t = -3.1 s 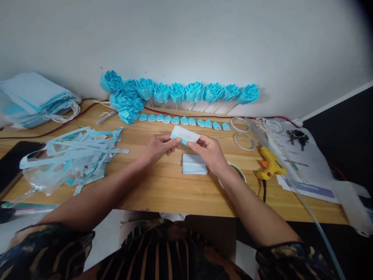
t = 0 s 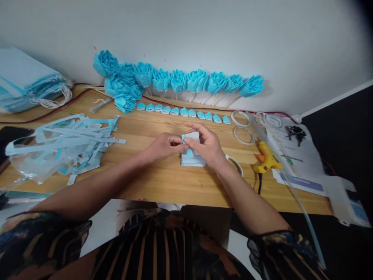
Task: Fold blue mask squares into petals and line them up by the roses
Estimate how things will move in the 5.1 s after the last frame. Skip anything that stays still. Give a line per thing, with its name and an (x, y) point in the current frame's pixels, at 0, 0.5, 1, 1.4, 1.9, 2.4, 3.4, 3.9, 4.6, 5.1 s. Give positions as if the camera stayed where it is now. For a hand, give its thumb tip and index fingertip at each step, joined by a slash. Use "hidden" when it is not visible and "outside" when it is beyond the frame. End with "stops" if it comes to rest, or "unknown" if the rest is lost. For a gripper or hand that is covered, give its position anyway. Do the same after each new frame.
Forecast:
blue and white mask square: (191, 139) (182, 125) (183, 128) (182, 127) (182, 127) (185, 130) (187, 134) (187, 138) (185, 141) (182, 140)
left hand: (189, 148)/(185, 153) (181, 128)/(177, 136) (185, 133)/(179, 141) (185, 135)/(182, 144) (186, 136)/(182, 145) (183, 131)/(179, 139) (184, 134)/(180, 142) (184, 138)/(182, 145) (183, 137)/(181, 145) (183, 134)/(180, 142)
right hand: (183, 139)/(183, 124) (194, 138)/(190, 119) (186, 141)/(184, 142) (189, 134)/(190, 135) (189, 132)/(191, 132) (185, 137)/(182, 127) (188, 133)/(186, 129) (189, 133)/(188, 128) (188, 136)/(188, 134) (191, 138)/(186, 138)

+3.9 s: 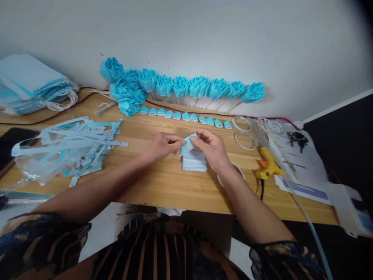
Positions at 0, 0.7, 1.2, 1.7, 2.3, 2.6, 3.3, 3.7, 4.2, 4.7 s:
blue and white mask square: (189, 142) (187, 145) (184, 144) (183, 144) (182, 142) (182, 144) (191, 138) (189, 137) (187, 134) (188, 138)
right hand: (191, 138)/(189, 133) (189, 141)/(190, 139) (193, 142)/(187, 142) (192, 144)/(186, 144) (190, 141)/(185, 137) (187, 142)/(187, 148) (190, 138)/(195, 146) (189, 139)/(193, 146) (193, 137)/(192, 136) (191, 140)/(192, 142)

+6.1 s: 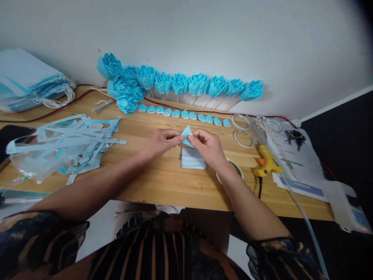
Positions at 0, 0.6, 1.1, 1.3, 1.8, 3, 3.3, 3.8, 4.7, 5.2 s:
blue and white mask square: (187, 135) (188, 136) (187, 135) (188, 134) (190, 132) (187, 136) (187, 136) (195, 129) (192, 133) (193, 134)
left hand: (186, 138)/(181, 144) (184, 134)/(182, 141) (185, 136)/(181, 140) (184, 132)/(181, 142) (185, 135)/(181, 141) (186, 138)/(178, 143) (189, 139)/(181, 143) (202, 134)/(192, 139) (196, 139)/(188, 144) (195, 139)/(185, 145)
right hand: (188, 137)/(190, 142) (187, 137)/(191, 141) (186, 138)/(190, 142) (188, 136)/(191, 140) (191, 134)/(192, 139) (194, 131)/(192, 137) (190, 138)/(191, 142) (201, 130)/(199, 134) (197, 143)/(195, 144) (196, 140)/(197, 141)

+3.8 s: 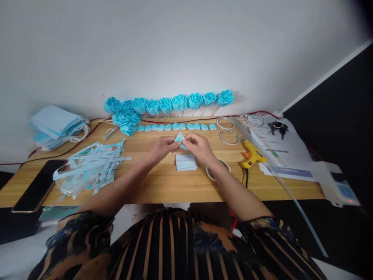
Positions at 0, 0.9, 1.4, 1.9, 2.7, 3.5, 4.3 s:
blue and white mask square: (180, 140) (179, 143) (180, 143) (182, 145) (181, 146) (183, 147) (183, 150)
left hand: (185, 143)/(180, 148) (182, 147)/(178, 152) (182, 147)/(176, 153) (183, 148)/(178, 154) (183, 149)/(179, 155) (184, 150)/(179, 156) (185, 152)/(180, 157)
right hand: (185, 140)/(185, 143) (184, 150)/(183, 152) (184, 148)/(186, 148) (184, 149)/(182, 140) (184, 151)/(180, 144) (184, 148)/(186, 149) (187, 147)/(182, 148)

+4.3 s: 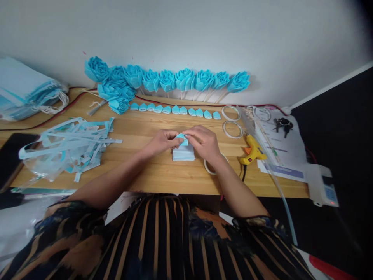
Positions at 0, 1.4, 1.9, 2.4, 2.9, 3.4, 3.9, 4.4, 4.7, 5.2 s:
left hand: (184, 141)/(178, 145) (184, 135)/(177, 141) (185, 136)/(177, 142) (184, 134)/(179, 136) (184, 132)/(179, 136) (185, 136)/(179, 141) stops
right hand: (187, 135)/(181, 135) (191, 131)/(183, 126) (184, 135)/(186, 138) (183, 137)/(185, 139) (184, 136)/(185, 139) (187, 132)/(189, 137) (185, 135)/(187, 138) stops

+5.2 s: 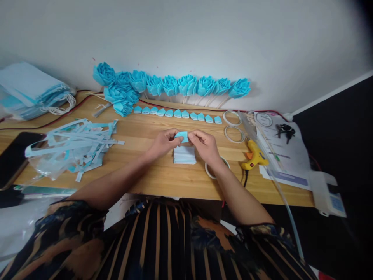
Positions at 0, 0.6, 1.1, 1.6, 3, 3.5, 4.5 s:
right hand: (189, 135)/(188, 142) (188, 137)/(188, 141) (187, 138)/(187, 141) (188, 137)/(187, 140) (208, 137)/(206, 138) (207, 136)/(205, 138) (212, 135)/(206, 134)

